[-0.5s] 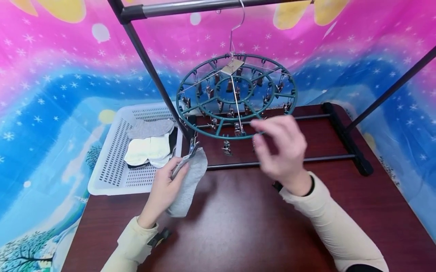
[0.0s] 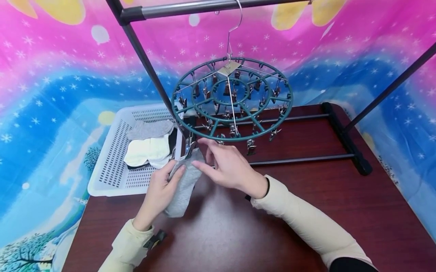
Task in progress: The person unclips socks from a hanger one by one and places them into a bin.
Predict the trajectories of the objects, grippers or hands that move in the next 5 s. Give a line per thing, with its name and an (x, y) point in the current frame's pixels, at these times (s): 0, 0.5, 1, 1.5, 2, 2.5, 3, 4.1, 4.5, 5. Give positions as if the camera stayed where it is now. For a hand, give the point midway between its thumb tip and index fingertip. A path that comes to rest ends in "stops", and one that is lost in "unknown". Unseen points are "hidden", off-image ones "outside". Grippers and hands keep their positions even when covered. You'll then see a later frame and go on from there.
light gray ankle sock: (185, 183) (186, 184) (187, 185) (188, 186) (187, 188) (164, 179) (138, 162) (148, 150) stops
left hand: (186, 170) (188, 170) (189, 172) (190, 171) (188, 178) (161, 169) (146, 147) (165, 142) (163, 137) (148, 140)
right hand: (198, 153) (192, 144) (192, 146) (193, 145) (195, 143) stops

